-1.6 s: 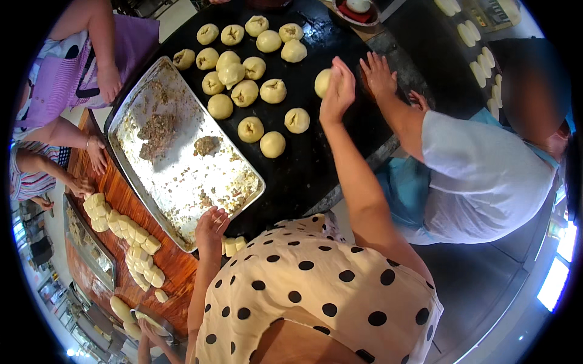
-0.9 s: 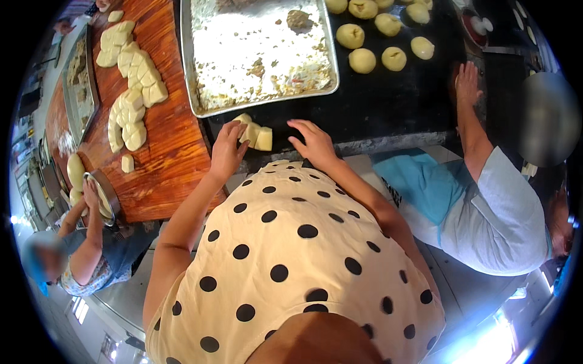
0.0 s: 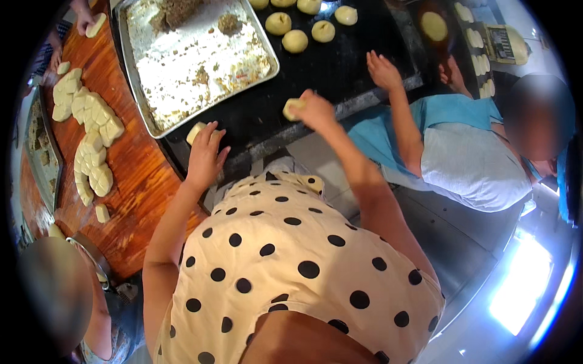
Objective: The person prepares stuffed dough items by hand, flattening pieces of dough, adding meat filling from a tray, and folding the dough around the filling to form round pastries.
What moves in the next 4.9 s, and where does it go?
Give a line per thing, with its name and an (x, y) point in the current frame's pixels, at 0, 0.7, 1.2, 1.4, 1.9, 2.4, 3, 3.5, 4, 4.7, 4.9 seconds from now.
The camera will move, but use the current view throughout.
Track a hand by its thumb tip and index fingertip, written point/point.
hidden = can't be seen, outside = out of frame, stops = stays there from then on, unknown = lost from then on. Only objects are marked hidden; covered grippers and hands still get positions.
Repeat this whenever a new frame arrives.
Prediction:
pale yellow dough piece: (293, 109) (298, 106) (301, 104) (300, 104) (305, 98) (303, 97) (304, 101) (234, 109) (199, 106) (218, 55) (222, 66)
ball of brown meat filling: (230, 25) (230, 25) (230, 25) (230, 25) (230, 25) (230, 25) (230, 25) (230, 25) (231, 33) (220, 55) (227, 65)
left hand: (226, 148)/(224, 130) (253, 140)/(252, 130) (244, 143)/(243, 134) (235, 141)/(234, 134) (237, 146)/(239, 134) (247, 143)/(248, 133) (252, 125)/(253, 116) (220, 91)/(236, 92) (186, 97)/(198, 94) (203, 45)/(209, 39) (212, 56)/(216, 45)
right hand: (289, 110)/(303, 103) (296, 83)/(312, 71) (297, 69)/(316, 58) (297, 66)/(318, 55) (286, 84)/(301, 65) (308, 87)/(323, 71) (306, 99)/(315, 93) (248, 50)/(250, 41) (227, 41)/(229, 26) (248, 32)/(231, 32) (240, 40)/(226, 44)

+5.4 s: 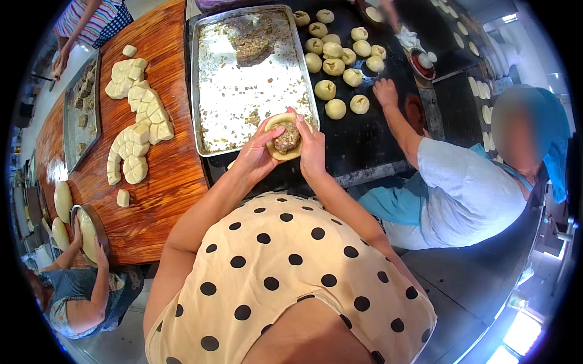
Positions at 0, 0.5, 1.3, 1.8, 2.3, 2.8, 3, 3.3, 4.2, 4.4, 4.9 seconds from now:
pale yellow dough piece: (285, 137) (279, 131) (271, 116) (267, 125) (278, 125) (261, 127) (270, 121) (281, 114) (290, 121) stops
ball of brown meat filling: (286, 137) (279, 128) (267, 114) (266, 126) (279, 123) (260, 126) (270, 118) (284, 107) (292, 117) stops
left hand: (281, 126)/(284, 114) (266, 115)/(285, 119) (256, 94)/(270, 98) (250, 98)/(272, 100) (264, 95)/(283, 102) (242, 101)/(266, 102) (256, 98)/(276, 117) (254, 88)/(283, 94) (263, 89)/(285, 95) (272, 100)/(287, 101) (282, 86)/(288, 88)
right hand: (300, 118)/(288, 113) (280, 133)/(281, 119) (275, 100)/(276, 92) (279, 106)/(269, 100) (291, 104)/(282, 101) (271, 111)/(266, 98) (267, 115)/(266, 110) (291, 93)/(278, 95) (297, 105)/(293, 95) (293, 109)/(295, 95) (267, 136)/(297, 92)

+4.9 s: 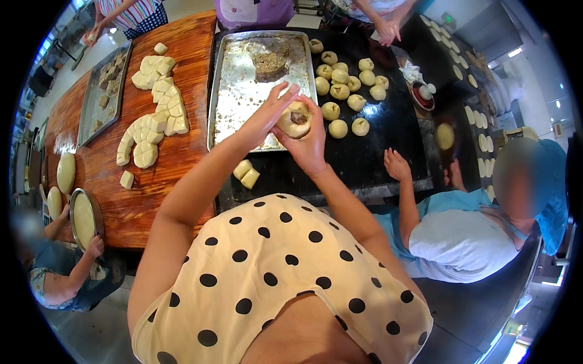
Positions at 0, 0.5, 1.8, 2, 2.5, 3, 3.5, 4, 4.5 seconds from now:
pale yellow dough piece: (295, 120) (300, 128) (299, 134) (303, 137) (306, 145) (296, 142) (285, 137) (293, 139) (281, 144)
ball of brown meat filling: (298, 116) (303, 130) hidden hidden hidden hidden hidden hidden hidden
left hand: (292, 88)/(296, 95) (307, 128)/(311, 113) (277, 96)/(310, 105) (285, 101)/(312, 107) (291, 101)/(314, 114) (285, 114)/(300, 116) (275, 111)/(291, 113) (277, 101)/(302, 111) (277, 118)/(290, 127)
right hand: (273, 130)/(303, 96) (282, 147)/(309, 98) (288, 130)/(294, 120) (288, 130)/(296, 125) (287, 138)/(298, 128) (282, 138)/(293, 126) (289, 124)/(292, 106) (293, 128)/(290, 122) (286, 133)/(283, 121)

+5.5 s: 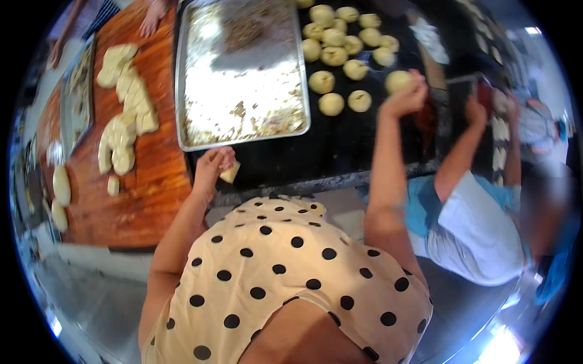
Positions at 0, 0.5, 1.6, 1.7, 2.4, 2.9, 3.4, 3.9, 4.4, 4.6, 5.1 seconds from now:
pale yellow dough piece: (398, 83) (383, 83) stops
pale yellow dough piece: (230, 172) (230, 172) hidden hidden (312, 157) (320, 157) (314, 153) (312, 158) (214, 124) (215, 132) (220, 122)
left hand: (223, 149)/(230, 150) (220, 164)/(214, 163) (218, 168)/(217, 162) (219, 168)/(219, 162) (223, 169)/(227, 164) (236, 174)/(240, 168) (252, 163)/(257, 162) (283, 146)/(285, 146) (207, 114)/(225, 108) (208, 124)/(226, 119) (213, 114)/(231, 113)
right hand: (414, 76)/(410, 72) (260, 171)/(261, 148) (317, 134)/(338, 129) (316, 135)/(337, 129) (324, 121)/(345, 116) (300, 135)/(321, 120) (325, 148)/(339, 138) (315, 161)/(324, 158) (234, 74)/(235, 66) (240, 49)/(229, 41) (228, 66)/(225, 52)

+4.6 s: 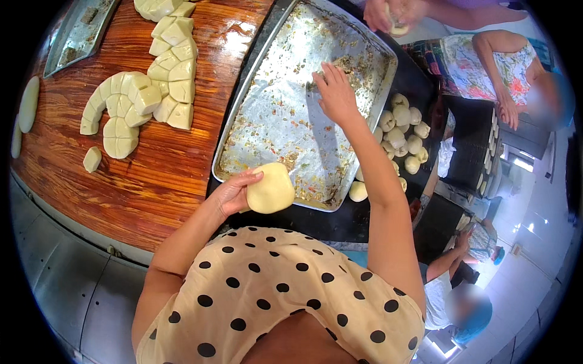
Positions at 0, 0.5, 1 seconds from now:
pale yellow dough piece: (270, 188) (274, 175) (298, 174)
chunk of brown meat filling: hidden (311, 100) (300, 177)
left hand: (262, 172)/(275, 168) (267, 159)/(279, 160) (298, 156)/(303, 147)
right hand: (320, 92)/(317, 77) (306, 111)/(312, 94) (297, 185)/(310, 158)

